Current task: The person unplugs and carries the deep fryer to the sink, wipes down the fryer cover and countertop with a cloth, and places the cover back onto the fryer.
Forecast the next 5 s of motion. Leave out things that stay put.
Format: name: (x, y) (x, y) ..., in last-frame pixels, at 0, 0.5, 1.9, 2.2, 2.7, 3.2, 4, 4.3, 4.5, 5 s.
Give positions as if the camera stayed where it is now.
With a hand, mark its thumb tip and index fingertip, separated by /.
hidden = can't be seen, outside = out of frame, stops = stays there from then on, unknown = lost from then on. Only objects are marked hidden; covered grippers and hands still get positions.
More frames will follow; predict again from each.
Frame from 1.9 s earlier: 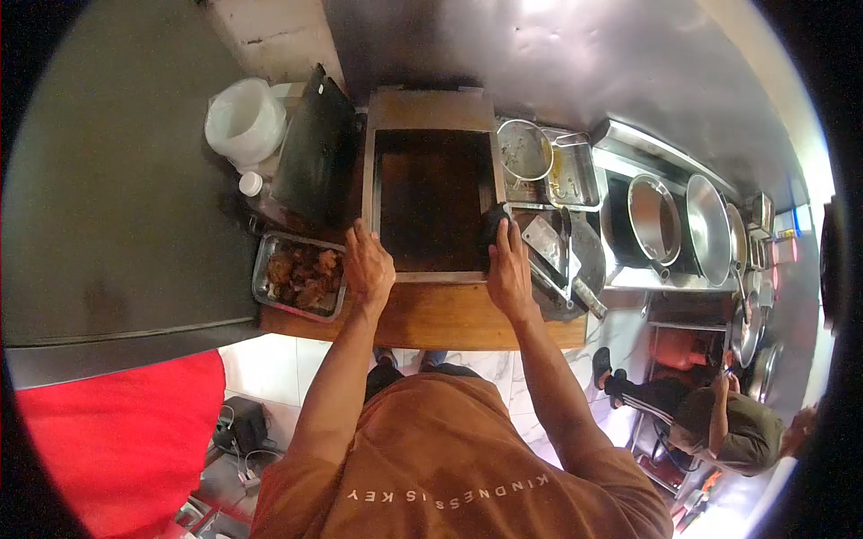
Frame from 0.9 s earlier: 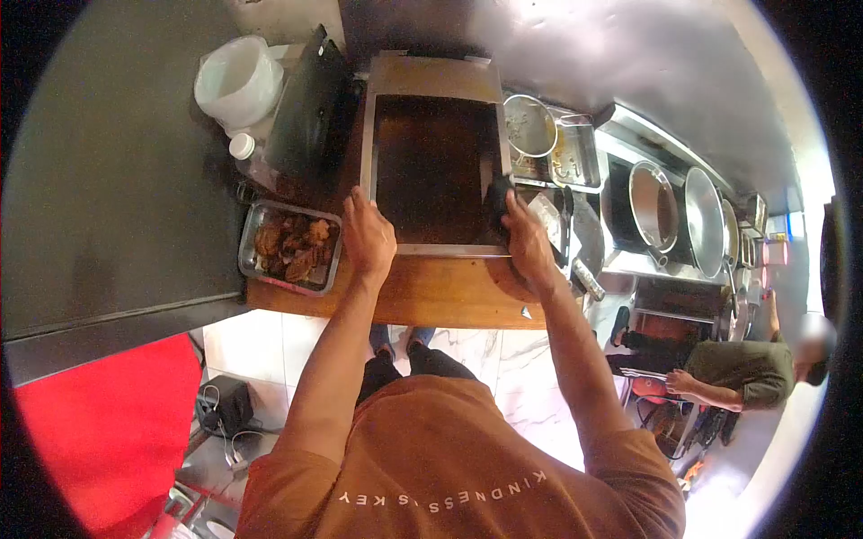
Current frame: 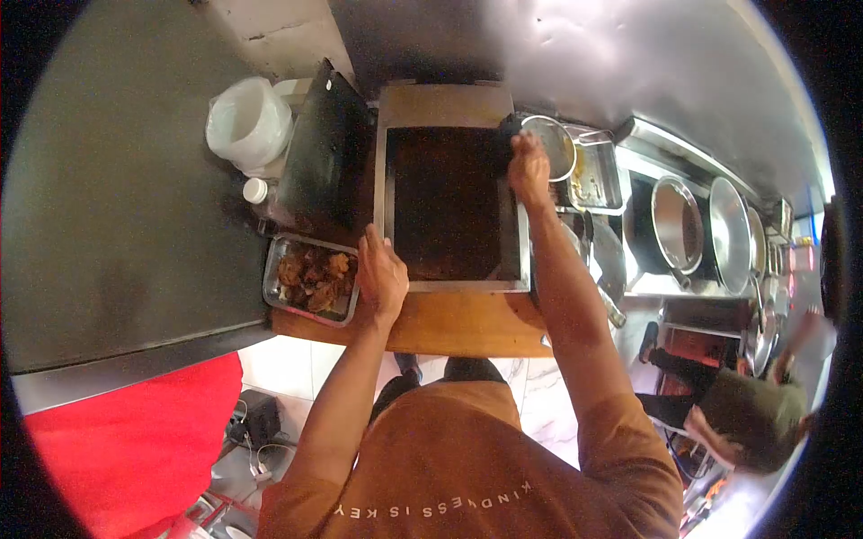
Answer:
dark red and grey cloth: (514, 131) (493, 101) (394, 100) (408, 103) (484, 104) (504, 104) (473, 105) (410, 104) (384, 108) (404, 101)
right hand: (515, 142)/(521, 130) (474, 101)/(494, 85) (373, 114)/(369, 98) (399, 119)/(392, 102) (483, 112)/(481, 94) (529, 90)/(514, 92) (455, 111)/(472, 91) (398, 115)/(400, 96) (382, 122)/(372, 108) (395, 106)/(388, 94)

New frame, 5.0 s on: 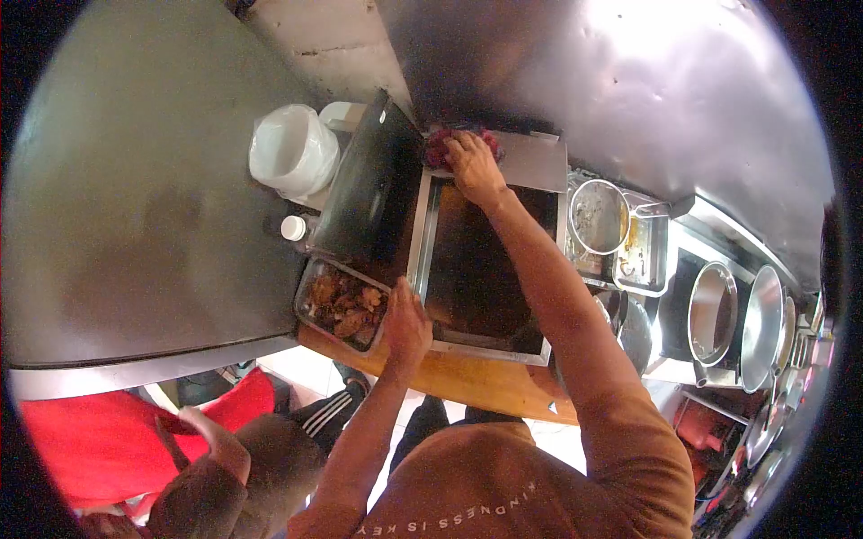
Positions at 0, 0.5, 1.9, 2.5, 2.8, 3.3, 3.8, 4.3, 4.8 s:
dark red and grey cloth: (460, 148) (490, 146) (515, 176) (490, 143) (531, 157) (472, 146) (435, 205) (424, 305) (413, 362)
left hand: (416, 299)/(401, 278) (416, 297)/(400, 278) (418, 298)/(404, 278) (416, 297)/(403, 277) (417, 298)/(401, 279) (417, 300)/(401, 277) (416, 299)/(397, 278) (371, 318)/(360, 298) (364, 336)/(378, 319)
right hand: (450, 153)/(444, 138) (489, 158)/(482, 137) (517, 195)/(505, 179) (495, 151)/(485, 133) (544, 166)/(530, 147) (471, 157)/(466, 136) (429, 228)/(411, 208) (399, 327)/(392, 311) (396, 376)/(387, 357)

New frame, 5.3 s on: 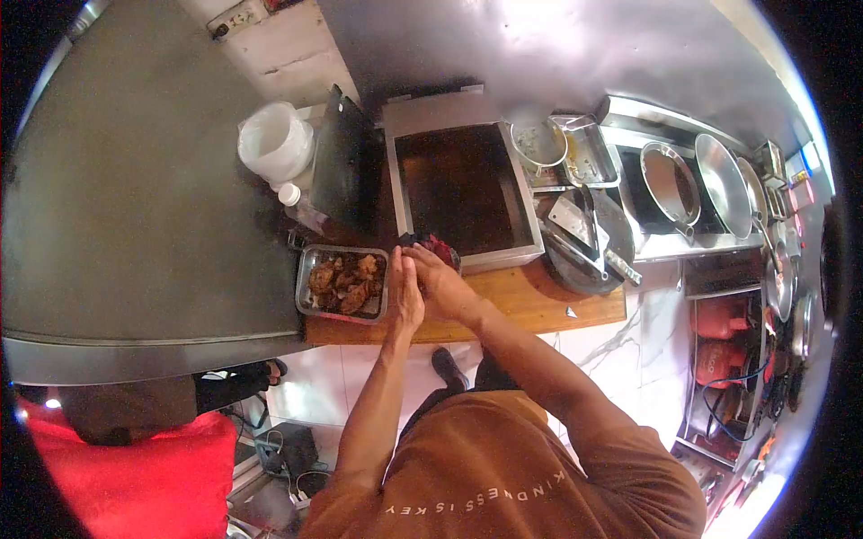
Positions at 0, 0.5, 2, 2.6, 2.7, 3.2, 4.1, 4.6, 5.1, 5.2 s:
dark red and grey cloth: (431, 256) (422, 258) (411, 263) (411, 244) (414, 260) (470, 272) (513, 257) (417, 278) (367, 387) (369, 398)
left hand: (414, 261)/(395, 249) (416, 245)/(395, 241) (407, 249)/(400, 252) (408, 229)/(399, 235) (411, 249)/(401, 250) (487, 264)/(480, 255) (538, 265)/(545, 244) (419, 283)/(417, 263) (352, 376)/(356, 375) (353, 388)/(357, 387)
right hand: (412, 288)/(402, 255) (472, 222)/(478, 207) (459, 232)/(471, 232) (462, 232)/(472, 233) (465, 228)/(470, 227) (499, 205)/(495, 191) (572, 225)/(565, 218) (466, 234)/(471, 210) (393, 233)/(412, 225) (396, 230)/(412, 226)

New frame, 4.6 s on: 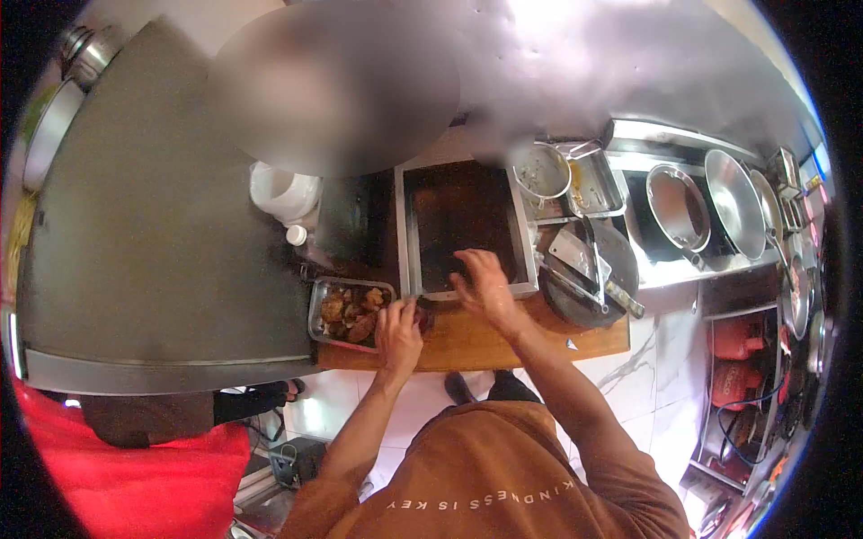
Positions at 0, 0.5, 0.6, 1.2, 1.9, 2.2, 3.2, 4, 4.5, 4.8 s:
stainless steel fryer cover: (462, 216) (460, 213) (460, 212) (422, 231) (431, 245) (450, 235) (472, 235) (467, 222) (447, 227) (448, 226)
dark red and grey cloth: (413, 315) (368, 411) (370, 420) (353, 407) (323, 364) (409, 300) (463, 140) (409, 100) (415, 137) (378, 131)
left hand: (414, 319)/(413, 301) (354, 400)/(359, 399) (356, 411)/(360, 410) (331, 397)/(343, 389) (323, 358)/(319, 332) (393, 282)/(396, 270) (485, 156)/(482, 128) (420, 99)/(411, 95) (426, 149)/(416, 126) (394, 122)/(384, 126)
right hand: (457, 275)/(462, 252) (396, 269)/(414, 261) (399, 266)/(414, 262) (400, 256)/(403, 259) (468, 302)/(457, 290) (484, 292)/(480, 288) (506, 307)/(511, 283) (511, 298)/(516, 272) stops

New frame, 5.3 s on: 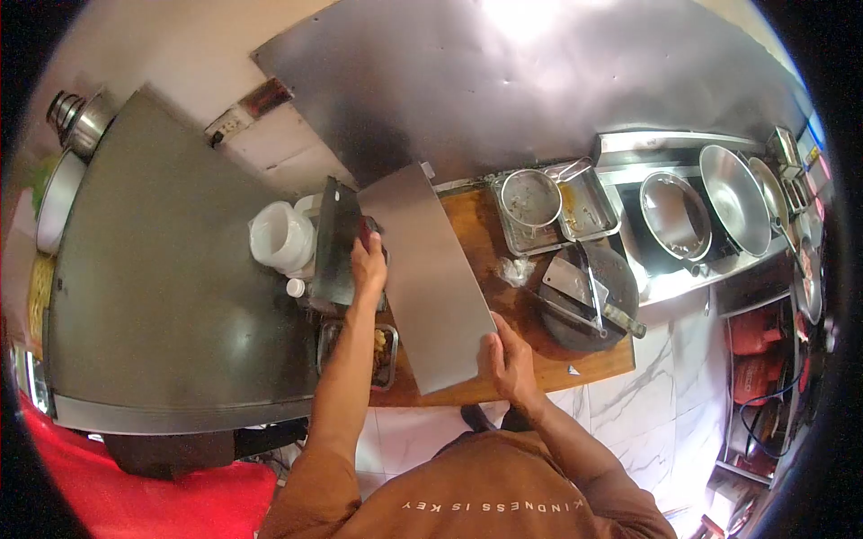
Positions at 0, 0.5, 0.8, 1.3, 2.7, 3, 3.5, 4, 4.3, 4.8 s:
stainless steel fryer cover: (431, 280) (427, 285) (421, 289) (417, 291) (442, 273) (441, 277) (441, 277) (441, 273) (451, 271) (439, 274)
dark red and grey cloth: (371, 239) (412, 363) (408, 386) (388, 393) (407, 390) (395, 378) (434, 327) (501, 299) (495, 295) (410, 333)
left hand: (375, 233)/(366, 234) (422, 376)/(394, 351) (421, 399)/(394, 371) (371, 378)/(371, 362) (395, 360)/(406, 343) (382, 360)/(387, 353) (445, 327)/(438, 319) (507, 278)/(507, 282) (509, 281)/(503, 279) (426, 311)/(430, 301)
right hand: (492, 337)/(492, 315) (488, 337)/(484, 320) (481, 340)/(478, 325) (405, 345)/(416, 323) (396, 371)/(406, 329) (437, 324)/(447, 294) (526, 304)/(532, 292) (524, 359)/(532, 322) (532, 365)/(537, 325) (560, 316)/(568, 288)

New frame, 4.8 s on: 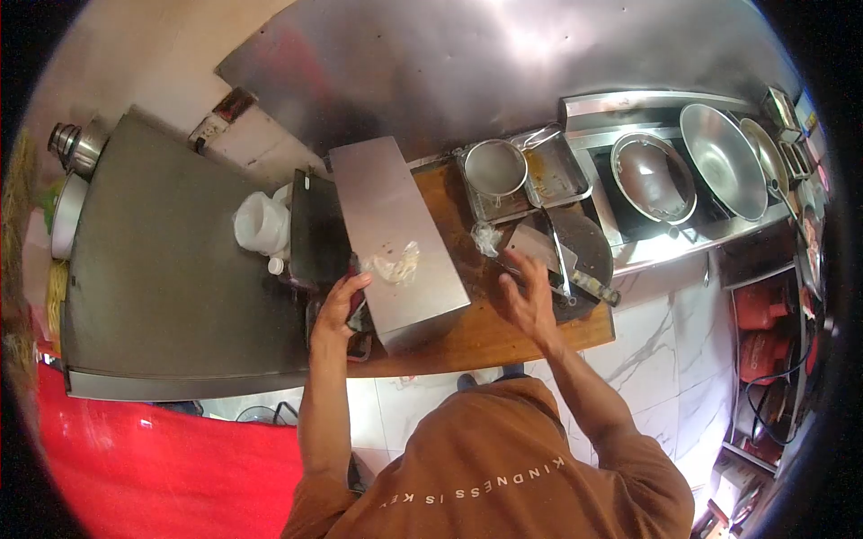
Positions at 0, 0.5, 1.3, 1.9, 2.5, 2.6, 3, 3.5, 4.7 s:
stainless steel fryer cover: (395, 245) (358, 256) (374, 259) (374, 259) (374, 259) (374, 259) (374, 259) (374, 259) hidden
dark red and grey cloth: (356, 299) (314, 320) (327, 417) (382, 505) outside outside outside outside outside
crumpled clear plastic wad: (487, 239) (482, 234) (488, 237) (475, 215) (426, 381) (412, 382) (386, 252) (315, 345) outside
greasy yellowish plastic scrap: (395, 265) (395, 265) (395, 265) (395, 265) (395, 265) (395, 265) (356, 257) hidden hidden
left hand: (367, 278)/(377, 270) (322, 303)/(326, 297) (313, 405)/(319, 400) (365, 498)/(370, 493) outside outside outside outside outside
right hand: (502, 280)/(509, 251) (479, 240)/(489, 229) (490, 236)/(486, 231) (460, 216)/(460, 214) (418, 406)/(410, 397) (402, 406)/(400, 398) (368, 275)/(363, 248) (303, 373)/(312, 361) outside

